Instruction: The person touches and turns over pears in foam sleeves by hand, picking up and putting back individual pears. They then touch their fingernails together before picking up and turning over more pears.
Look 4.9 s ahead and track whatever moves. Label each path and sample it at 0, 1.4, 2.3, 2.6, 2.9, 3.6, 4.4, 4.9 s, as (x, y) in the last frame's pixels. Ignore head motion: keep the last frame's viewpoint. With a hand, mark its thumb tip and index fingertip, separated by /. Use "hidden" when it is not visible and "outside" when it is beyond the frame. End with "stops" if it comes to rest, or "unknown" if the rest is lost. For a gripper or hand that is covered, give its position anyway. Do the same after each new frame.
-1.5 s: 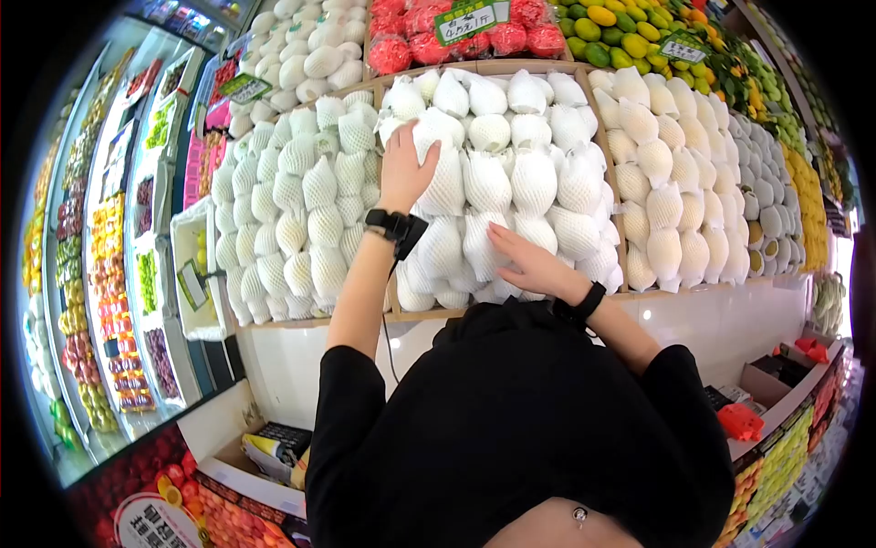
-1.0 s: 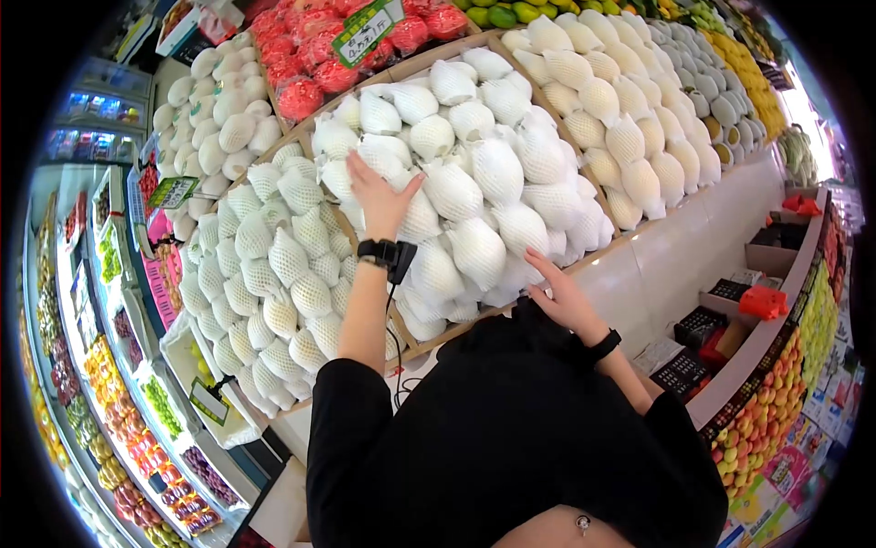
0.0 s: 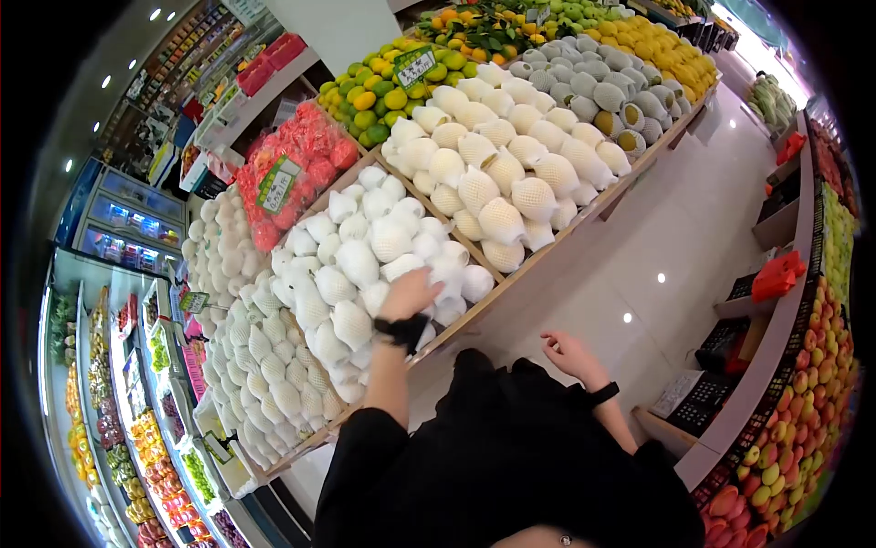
pear in white foam sleeve: hidden (635, 105) (634, 110) (655, 100) (669, 90) (648, 122) (638, 110) (635, 110)
left hand: (443, 285)/(430, 270) (516, 145)/(506, 143) (660, 131)/(649, 126) (671, 119)/(644, 101) (672, 90)/(655, 89) (655, 125)/(636, 127) (634, 112)/(624, 118) (633, 110)/(618, 120)
right hand: (545, 347)/(544, 336) (649, 157)/(645, 148) (637, 126)/(629, 99) (654, 111)/(649, 101) (680, 92)/(667, 86) (650, 123)/(635, 123) (643, 103)/(635, 109) (640, 105)/(639, 122)

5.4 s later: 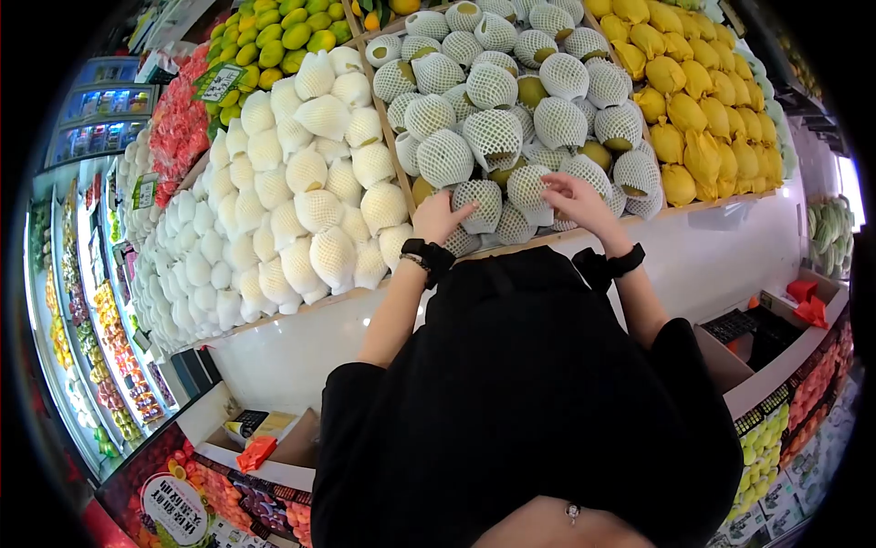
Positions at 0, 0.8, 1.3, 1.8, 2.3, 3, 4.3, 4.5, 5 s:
pear in white foam sleeve: (476, 205) (462, 209) (468, 201) (527, 190) (578, 215) (451, 172) (444, 159) stops
pear in white foam sleeve: (445, 158) (446, 156) (441, 161) (427, 215) (482, 203) stops
left hand: (478, 205)/(451, 199) (445, 154)/(437, 155) (445, 160)/(416, 152) (429, 220)/(399, 201) (492, 204)/(457, 186) (416, 214)/(401, 201) (467, 238)/(465, 229) (481, 233)/(472, 228) (522, 202)/(502, 193)
right hand: (543, 194)/(539, 181) (458, 178)/(460, 163) (459, 221)/(480, 169) (522, 196)/(543, 149) (580, 222)/(593, 176) (442, 191)/(461, 123) (512, 201)/(536, 139) (516, 210)/(525, 145) (528, 208)/(548, 134)

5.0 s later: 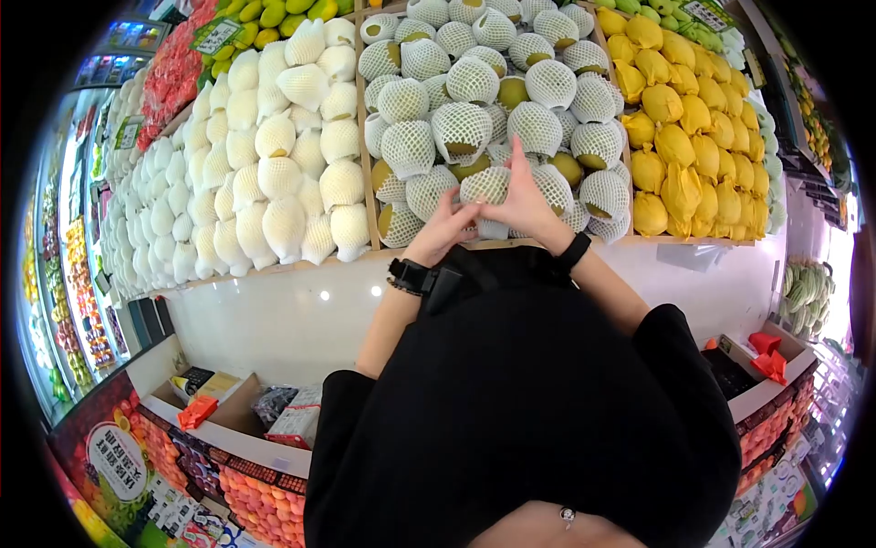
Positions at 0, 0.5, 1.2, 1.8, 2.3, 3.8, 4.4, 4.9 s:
pear in white foam sleeve: (487, 192) (381, 213) (360, 214) (402, 198) (425, 204) (459, 138) stops
pear in white foam sleeve: (461, 133) (461, 133) (454, 134) (464, 210) (487, 204) (497, 193) (497, 193) (486, 192)
left hand: (472, 202)/(458, 189) (350, 223)/(372, 196) (330, 220)/(351, 200) (363, 192)/(397, 178) (396, 203)/(420, 184) (453, 127)/(465, 105) (473, 170)/(483, 143) (506, 213)/(522, 182)
right hand: (477, 209)/(515, 137) (458, 107)/(487, 118) (441, 114)/(465, 114) (466, 208)/(468, 171) (477, 211)/(478, 168) (536, 230)/(552, 207) (525, 211)/(551, 164) (529, 212)/(538, 168)

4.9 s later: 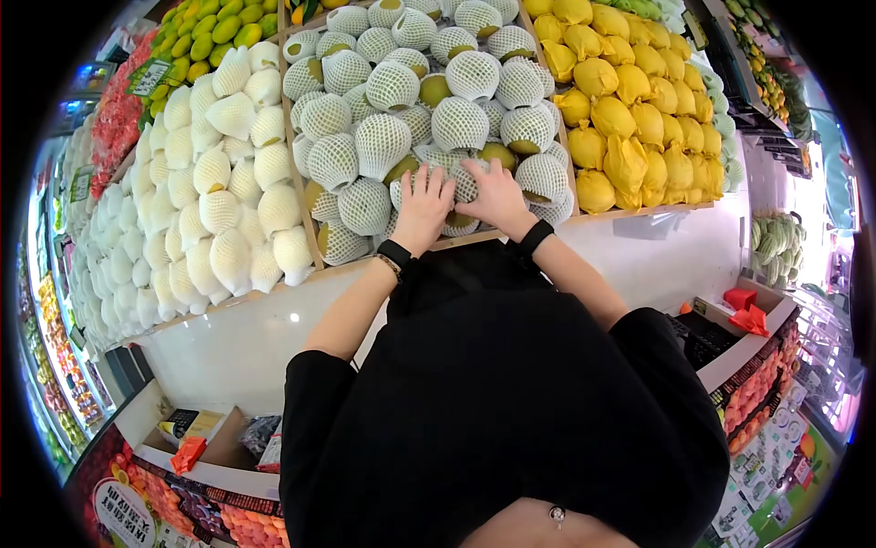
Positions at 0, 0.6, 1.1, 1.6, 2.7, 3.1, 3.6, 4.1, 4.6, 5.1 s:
pear in white foam sleeve: (467, 181) (507, 171) (491, 176) (485, 182) stops
pear in white foam sleeve: (301, 47) (301, 47) (301, 47) (301, 47) (301, 47) (301, 47) (306, 44) (308, 46) (254, 72) (305, 156)
left hand: (439, 213)/(450, 180) (460, 181)/(449, 130) (474, 182)/(478, 149) (477, 198)/(480, 171) (408, 176)/(403, 146) (247, 79)/(241, 69) (315, 33)/(297, 33) (319, 41)/(302, 35) (237, 68)/(249, 57) (297, 192)/(283, 118)
right hand: (462, 209)/(465, 163) (496, 192)/(513, 149) (483, 197)/(500, 153) (523, 180)/(558, 156) (526, 188)/(553, 156) (522, 186)/(557, 153) (524, 188)/(556, 159) (520, 183)/(555, 156) (511, 157)/(555, 132) (297, 196)/(320, 123)

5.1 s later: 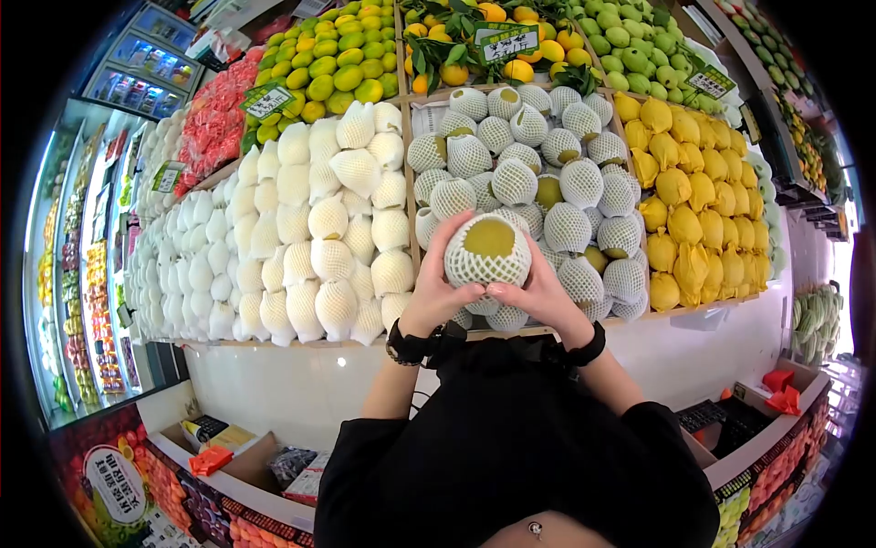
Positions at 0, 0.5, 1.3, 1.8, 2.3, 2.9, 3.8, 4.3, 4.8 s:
pear in white foam sleeve: (487, 256) (531, 292) (419, 139) (416, 108) (425, 109) stops
left hand: (488, 288)/(468, 215) (536, 310)/(527, 259) (397, 144)/(397, 132) (422, 117)/(395, 97) (433, 121)/(411, 100) (437, 120)/(413, 100) (447, 134)/(445, 121) (448, 135)/(445, 130) (452, 138)/(451, 137)
right hand: (487, 291)/(496, 227) (533, 334)/(540, 252) (409, 144)/(425, 133) (410, 107)/(426, 104) (421, 109)/(433, 91) (459, 131)/(452, 120) (463, 131)/(455, 120) (463, 132)/(455, 118) (468, 131)/(464, 122)

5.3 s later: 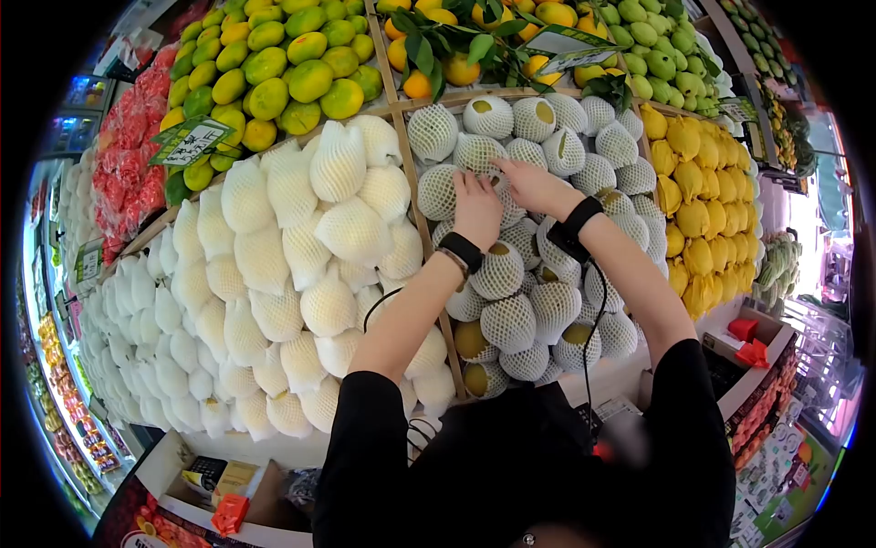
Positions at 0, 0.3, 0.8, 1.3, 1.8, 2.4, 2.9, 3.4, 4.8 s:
left hand: (482, 201)/(479, 185) (455, 205)/(446, 168) (472, 195)/(453, 168) (459, 210)/(441, 161) (467, 209)/(445, 167) (466, 210)/(449, 161) (465, 209)/(445, 159) (466, 206)/(446, 160) (521, 268)/(479, 217)
right hand: (512, 186)/(497, 164) (536, 209)/(526, 182) (564, 266)/(554, 243) (593, 302)/(588, 282) (595, 275)/(588, 254) (562, 175)/(574, 134) (590, 207)/(590, 170) (638, 327)/(663, 302) (602, 337)/(620, 313)

